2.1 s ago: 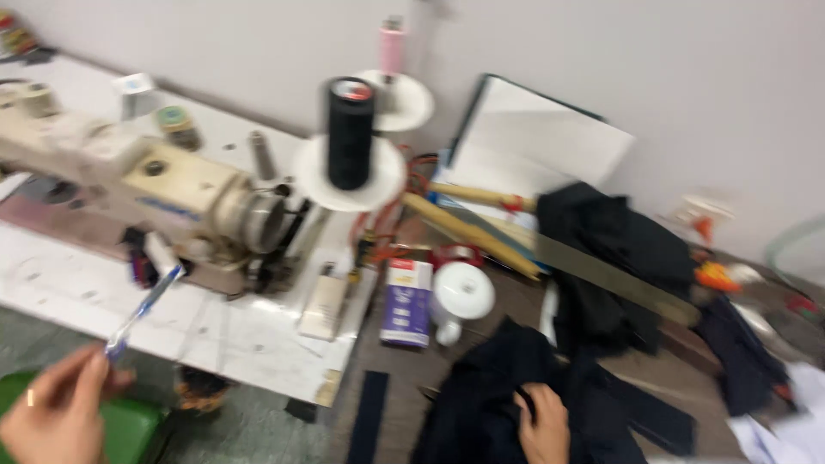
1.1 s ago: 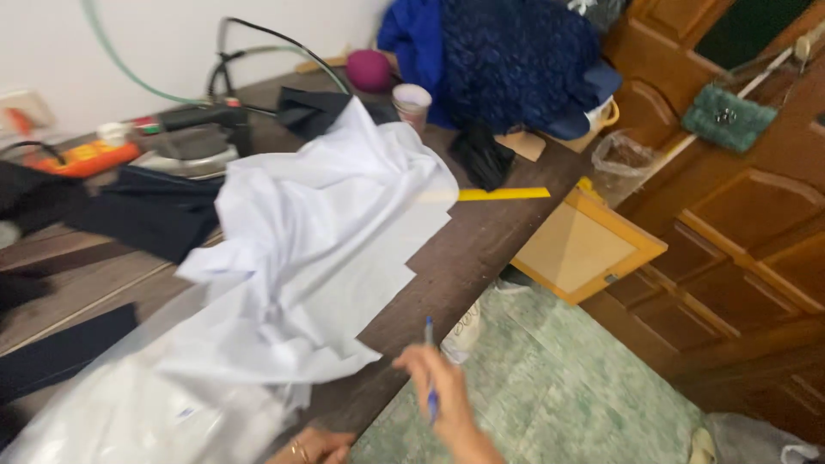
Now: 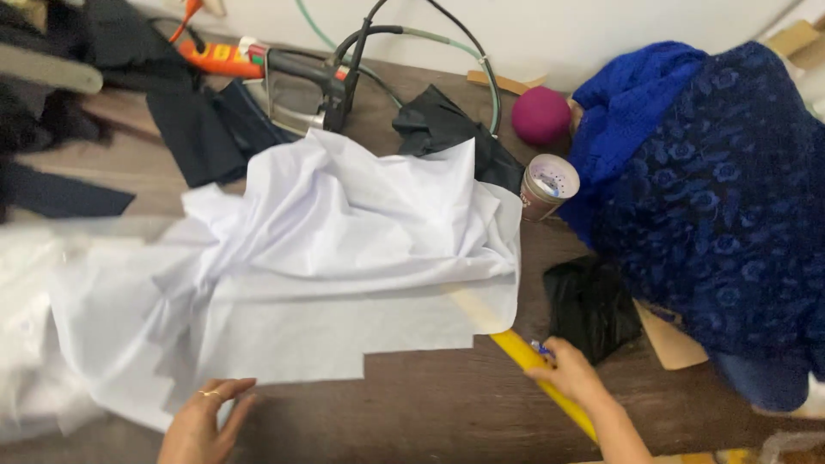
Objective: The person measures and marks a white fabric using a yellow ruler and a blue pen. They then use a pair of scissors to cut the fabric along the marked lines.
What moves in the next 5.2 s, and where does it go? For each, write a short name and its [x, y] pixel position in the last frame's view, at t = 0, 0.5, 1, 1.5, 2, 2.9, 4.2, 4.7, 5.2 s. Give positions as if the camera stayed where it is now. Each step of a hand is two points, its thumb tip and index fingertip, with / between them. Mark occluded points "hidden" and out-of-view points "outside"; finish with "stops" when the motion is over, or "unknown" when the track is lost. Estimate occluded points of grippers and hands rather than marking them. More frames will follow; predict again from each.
blue ballpoint pen: [541, 351] [500, 348] [425, 344] [460, 313] [395, 329] [445, 376] [436, 365] [429, 365] [429, 365]
yellow ruler: [526, 360] [575, 385] [358, 276] [347, 284] [325, 291] [397, 367] stops
left hand: [253, 401]/[256, 384] [306, 446]/[311, 432] [425, 403]/[420, 396] [310, 354]/[298, 368] [353, 355]/[355, 335] [225, 377]/[237, 361] [248, 377]/[242, 382] stops
right hand: [529, 373]/[541, 353] [566, 415]/[561, 410] [397, 352]/[406, 362] [435, 300]/[425, 310] [375, 333]/[369, 289] [431, 380]/[425, 352] stops

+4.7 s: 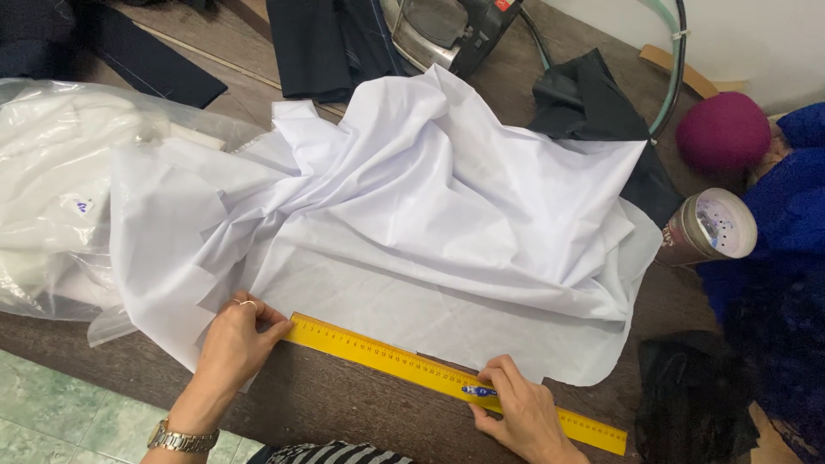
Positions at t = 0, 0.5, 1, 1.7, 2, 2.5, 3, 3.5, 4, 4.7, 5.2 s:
left hand: [290, 325]/[279, 331] [288, 326]/[278, 333] [292, 325]/[288, 317] [291, 327]/[288, 320] [292, 326]/[289, 319] [288, 315]/[288, 316] [291, 323]/[283, 329] stops

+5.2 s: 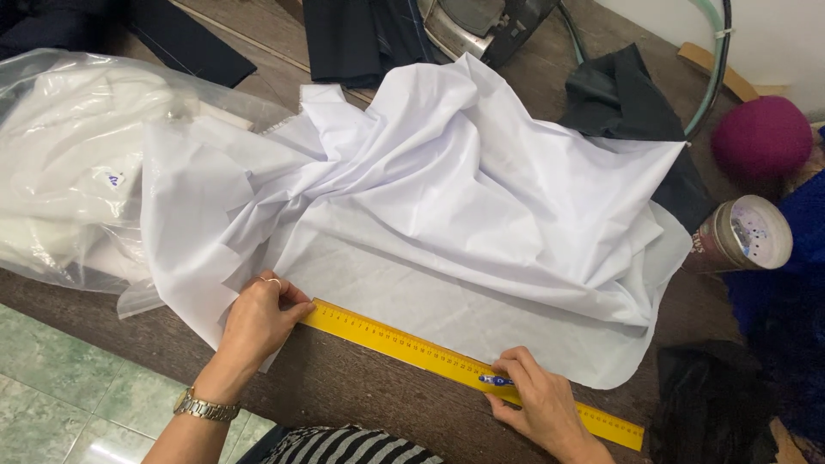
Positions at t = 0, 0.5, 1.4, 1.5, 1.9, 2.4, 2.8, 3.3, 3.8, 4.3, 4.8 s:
blue ballpoint pen: [498, 380] [498, 381] [498, 382] [498, 382] [499, 382] [498, 381] [507, 374] [353, 280] [300, 277] stops
yellow ruler: [469, 372] [469, 372] [470, 375] [470, 375] [470, 375] [472, 375] [470, 375] [427, 369] [424, 362] stops
left hand: [310, 306]/[302, 311] [310, 306]/[302, 310] [310, 307]/[301, 311] [310, 307]/[303, 310] [310, 309]/[304, 309] [345, 370]/[339, 323] [369, 403]/[379, 338] [371, 411]/[380, 340] [373, 404]/[382, 337] stops
right hand: [488, 392]/[498, 371] [488, 392]/[498, 369] [487, 394]/[497, 371] [487, 394]/[497, 370] [487, 394]/[497, 371] [487, 393]/[498, 370] [496, 369]/[493, 365] [348, 248]/[328, 291] [285, 298]/[293, 300] stops

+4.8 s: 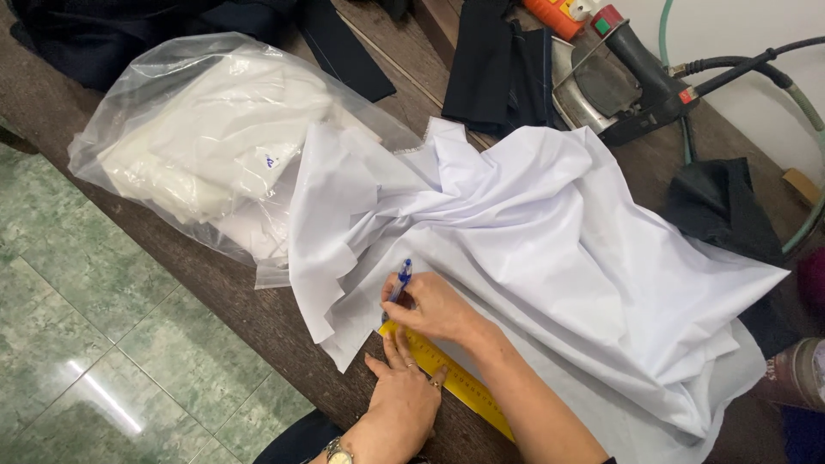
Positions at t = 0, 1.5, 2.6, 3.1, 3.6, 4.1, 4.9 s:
blue ballpoint pen: [396, 291] [438, 307] [436, 315] [451, 324] [481, 346] [405, 287] [501, 367]
yellow ruler: [481, 406] [483, 408] [503, 419] [507, 421] [519, 429] [511, 423] [517, 429]
left hand: [430, 435]/[445, 366] [427, 443]/[443, 373] [430, 455]/[453, 374] stops
right hand: [384, 304]/[388, 308] [416, 308]/[411, 304] [420, 316]/[413, 313] [435, 326]/[426, 325] [463, 347]/[455, 347] [402, 300]/[409, 307] [485, 369]/[475, 372]

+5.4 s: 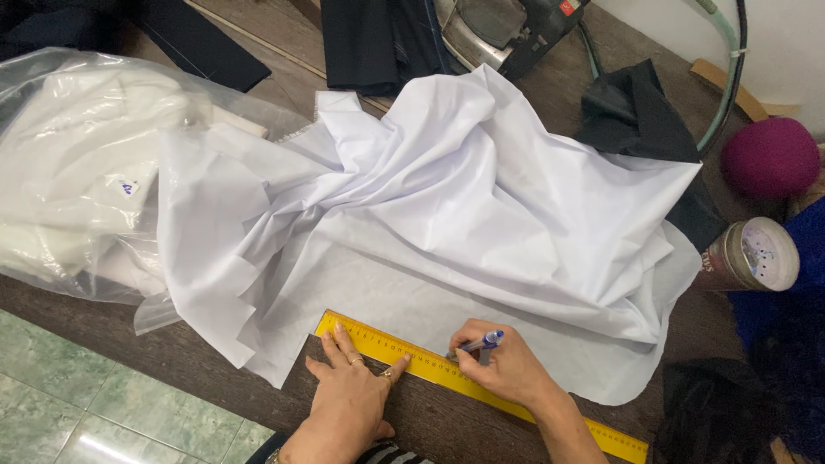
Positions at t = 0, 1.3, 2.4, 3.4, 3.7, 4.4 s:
blue ballpoint pen: [474, 345] [566, 408] [528, 409] [634, 433] [545, 409] [612, 434]
yellow ruler: [477, 387] [486, 387] [486, 401] [590, 404] [485, 318] [370, 290]
left hand: [395, 436]/[407, 355] [352, 352]/[360, 318] [341, 371]/[346, 338] [443, 374]/[444, 358] [519, 390]/[527, 373] [417, 305]/[412, 302]
right hand: [461, 354]/[451, 359] [531, 412]/[545, 384] [499, 423]/[508, 386] [590, 434]/[613, 402] [505, 395]/[540, 373] [605, 419]/[604, 395]

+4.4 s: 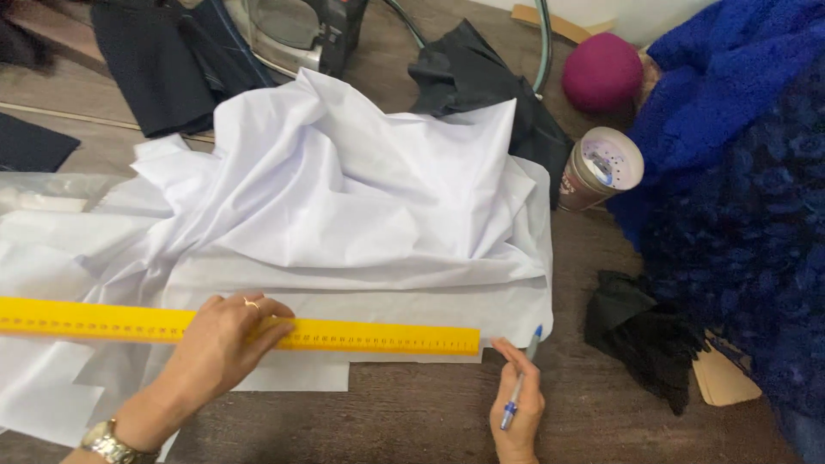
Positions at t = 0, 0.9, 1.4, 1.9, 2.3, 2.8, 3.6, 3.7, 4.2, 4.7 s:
blue ballpoint pen: [521, 378] [511, 374] [509, 375] [509, 373] [509, 372] [508, 371] [508, 371] [508, 371] [515, 372] [406, 324]
yellow ruler: [232, 329] [251, 339] [246, 345] [257, 346] [261, 346] [262, 345] [264, 345] [266, 345] stops
left hand: [290, 326]/[289, 324] [309, 336]/[297, 335] [310, 339]/[295, 333] [311, 340]/[297, 333] [310, 341]/[296, 331] [310, 341]/[298, 332] [377, 393]/[375, 346] [396, 409]/[403, 344] [407, 431]/[428, 342] [396, 384]/[392, 349]
right hand: [510, 367]/[507, 343] [499, 365]/[493, 345] [496, 366]/[490, 349] [497, 364]/[491, 349] [495, 363]/[490, 348] [496, 363]/[490, 349] [495, 361]/[490, 348] [497, 360]/[490, 347] [503, 357]/[496, 344] [383, 325]/[380, 325]

